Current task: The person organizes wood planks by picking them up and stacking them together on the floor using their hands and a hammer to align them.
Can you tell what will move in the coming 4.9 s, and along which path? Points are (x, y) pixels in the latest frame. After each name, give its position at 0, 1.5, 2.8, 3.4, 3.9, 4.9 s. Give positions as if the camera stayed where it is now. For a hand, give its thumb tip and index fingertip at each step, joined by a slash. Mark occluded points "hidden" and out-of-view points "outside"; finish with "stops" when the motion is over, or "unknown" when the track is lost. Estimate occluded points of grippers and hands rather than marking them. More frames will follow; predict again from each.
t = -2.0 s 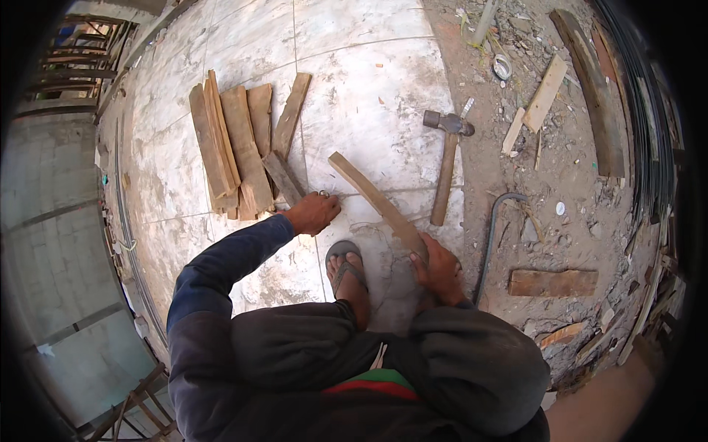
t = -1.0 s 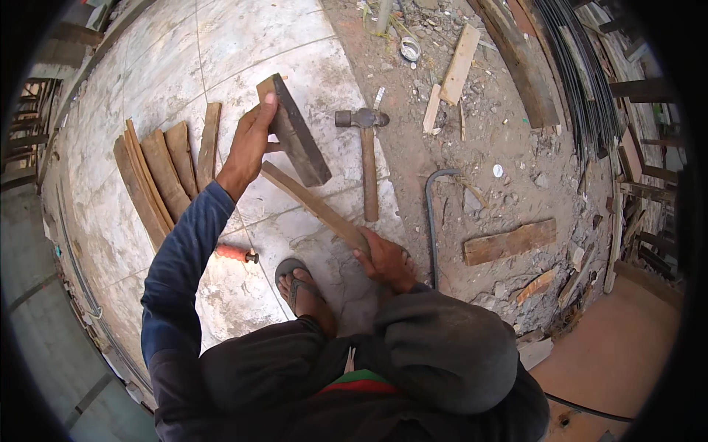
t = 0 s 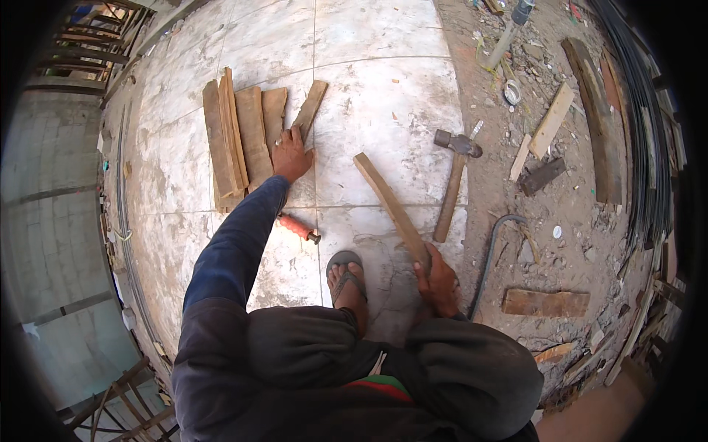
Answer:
narrow wooden plank: (396, 211) (397, 210) (395, 209) (399, 208) (433, 191) (487, 169)
bundle of wooden planks: (300, 128) (308, 149) (308, 142) (328, 135) (359, 165) (367, 201)
left hand: (310, 152)/(294, 126) (326, 152)/(291, 135) (314, 151)/(297, 143) (333, 167)/(308, 138) (343, 194)/(337, 152) (341, 218)/(356, 179)
right hand: (418, 265)/(428, 244) (421, 263)/(431, 243) (420, 263)/(430, 243) (423, 264)/(434, 242) (440, 257)/(450, 238) (474, 235)/(483, 221)

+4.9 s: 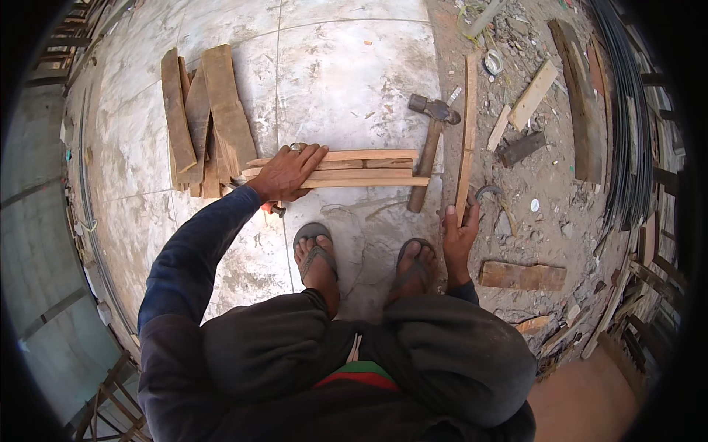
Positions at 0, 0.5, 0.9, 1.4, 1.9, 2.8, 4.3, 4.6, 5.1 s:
narrow wooden plank: (468, 138) (428, 129) (367, 142) (354, 172) (337, 172) (364, 154) (394, 104) stops
bundle of wooden planks: (337, 169) (359, 182) (348, 189) (342, 185) (325, 184) (331, 197) (380, 129) (365, 137) (359, 141)
wide weathered plank: (229, 110) (229, 110) (229, 110) (229, 110) (229, 110) (229, 110) (293, 139) (341, 151) (337, 150)
left hand: (309, 188)/(325, 146) (330, 187)/(369, 163) (315, 195)/(352, 168) (313, 197)/(355, 161) (309, 198)/(353, 166) (317, 185)/(348, 177) (313, 162)/(293, 148) (357, 179)/(339, 159) (350, 181)/(343, 164)
right hand: (453, 206)/(462, 192) (447, 200)/(453, 184) (410, 187)/(412, 168) (385, 205)/(393, 177) (368, 226)/(382, 184) (384, 205)/(392, 193) (387, 196)/(417, 156) (378, 198)/(395, 160) (383, 204)/(392, 169)

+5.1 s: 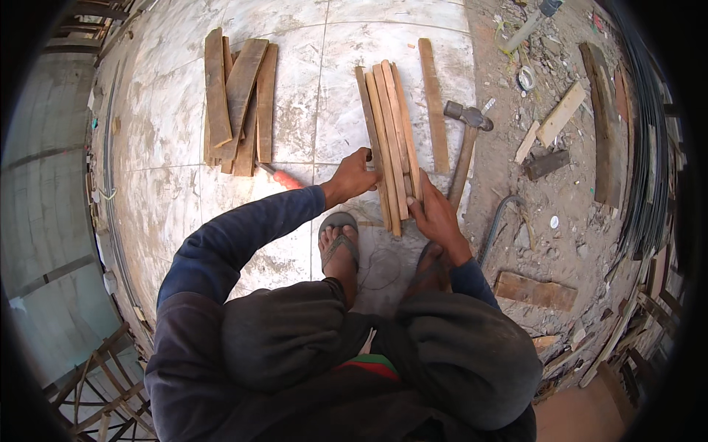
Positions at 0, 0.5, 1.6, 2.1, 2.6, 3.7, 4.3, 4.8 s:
bundle of wooden planks: (394, 138) (390, 138) (402, 145) (395, 139) (393, 138) (361, 156) (363, 155) (360, 147)
wide weathered plank: (373, 144) (358, 149) (356, 153) (360, 153) (360, 153) (346, 161) hidden hidden
left hand: (381, 175)/(376, 159) (372, 168)/(367, 156) (356, 177)/(350, 165) (362, 176)/(354, 167) (360, 180)/(348, 171) (342, 129)/(333, 134) (348, 125)/(345, 139) (321, 122)/(357, 130)
right hand: (412, 201)/(424, 168) (391, 211)/(425, 173) (413, 197)/(441, 171) (408, 202)/(431, 171) (395, 210)/(427, 175) (375, 226)/(392, 184) (364, 217)/(402, 178) (373, 213)/(408, 163)

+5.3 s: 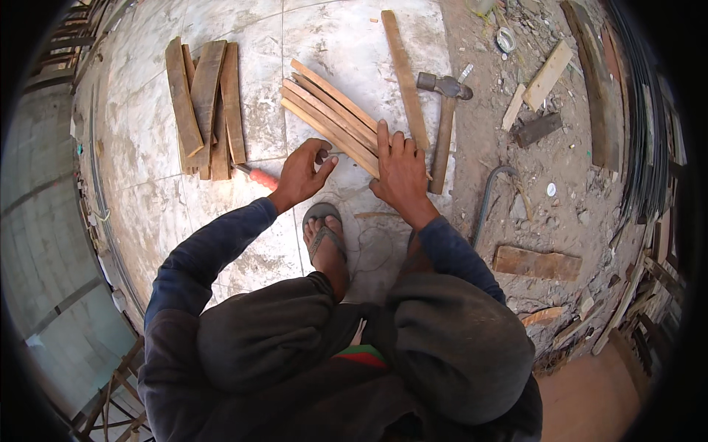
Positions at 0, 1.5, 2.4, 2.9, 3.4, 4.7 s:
bundle of wooden planks: (346, 125) (344, 122) (372, 118) (348, 135) stops
brown wooden plank: (205, 98) (205, 96) (334, 123) (335, 141) hidden hidden
left hand: (334, 159)/(331, 147) (226, 105)/(196, 90) (325, 103)/(338, 98) (319, 106)/(356, 109) (308, 105)/(344, 107) (335, 162)/(381, 116)
right hand: (386, 176)/(387, 123) (384, 178)/(386, 124) (392, 196)/(395, 135) (356, 202)/(379, 149) (346, 204)/(378, 134) (401, 188)/(429, 161)

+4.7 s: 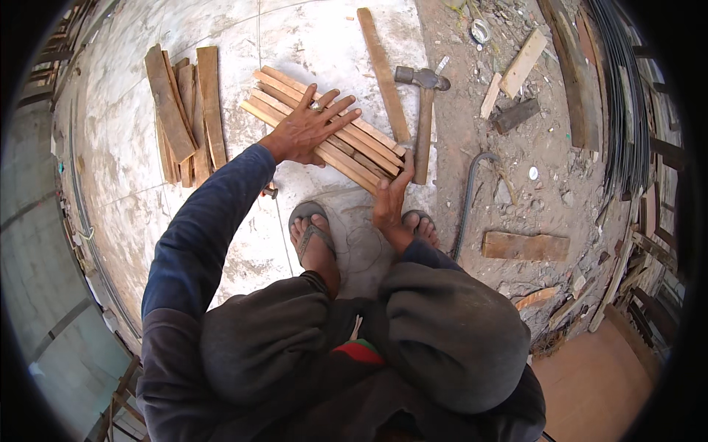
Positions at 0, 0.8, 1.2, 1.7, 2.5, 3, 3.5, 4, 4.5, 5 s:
hammer with wooden handle: (425, 116) (432, 114) (429, 145) (413, 126) (394, 138) (420, 116) (425, 96) stops
narrow wooden plank: (384, 74) (384, 74) (384, 74) (384, 74) (384, 74) (384, 74) (377, 61) (368, 62) stops
bundle of wooden planks: (327, 130) (303, 105) (301, 107) (305, 108) (296, 113) (297, 117) (325, 157) (305, 148) (310, 148) (316, 145)
left hand: (319, 161)/(362, 112) (305, 128)/(314, 73) (312, 130)/(312, 73) (314, 132)/(313, 75) (307, 133)/(308, 76) (306, 141)/(315, 86) (327, 182)/(361, 138) (327, 189)/(353, 133) (327, 181)/(344, 132) (188, 128)/(162, 136)
right hand: (387, 180)/(412, 153) (421, 147)/(437, 143) (414, 180)/(416, 172) (397, 166)/(399, 156) (390, 185)/(389, 173) (411, 163)/(415, 154) (405, 132)/(401, 112) (351, 185)/(364, 127) (356, 191)/(359, 133) (355, 186)/(358, 135)

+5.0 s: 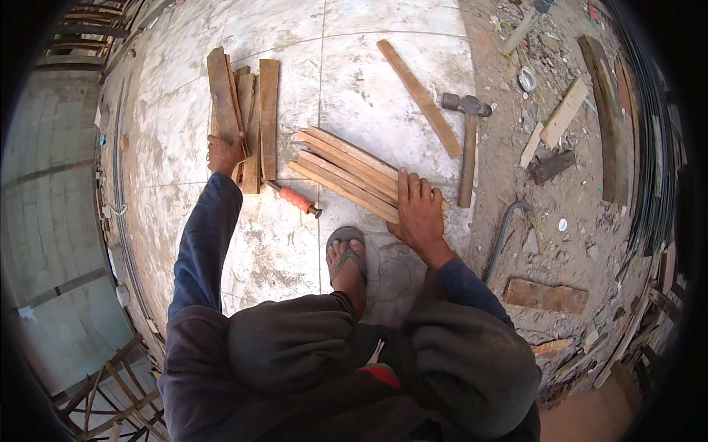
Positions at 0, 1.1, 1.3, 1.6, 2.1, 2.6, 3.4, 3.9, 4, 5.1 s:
thin wooden plank: (226, 97) (389, 129) (389, 141) (384, 155) (385, 158) (384, 158) (386, 157) (387, 158) (389, 159) (383, 157)
wide light-brown plank: hidden (231, 109) (231, 109) (231, 109) (231, 109) (231, 109) (231, 109) (352, 66) (388, 112) (390, 150)
left hand: (243, 134)/(216, 135) (318, 123)/(332, 111) (321, 129)/(334, 117) (322, 131)/(338, 122) (349, 139)/(351, 135) (330, 119)/(317, 101) (240, 130)/(220, 129) (292, 94)/(292, 79) (322, 110)/(332, 97) (336, 129)/(356, 122)
right hand: (396, 219)/(406, 171) (392, 221)/(404, 171) (392, 223)/(405, 172) (391, 223)/(399, 173) (390, 222)/(396, 170) (393, 218)/(401, 166) (392, 221)/(400, 166) (393, 221)/(401, 166) (393, 221)/(401, 166) (388, 204)/(409, 160)

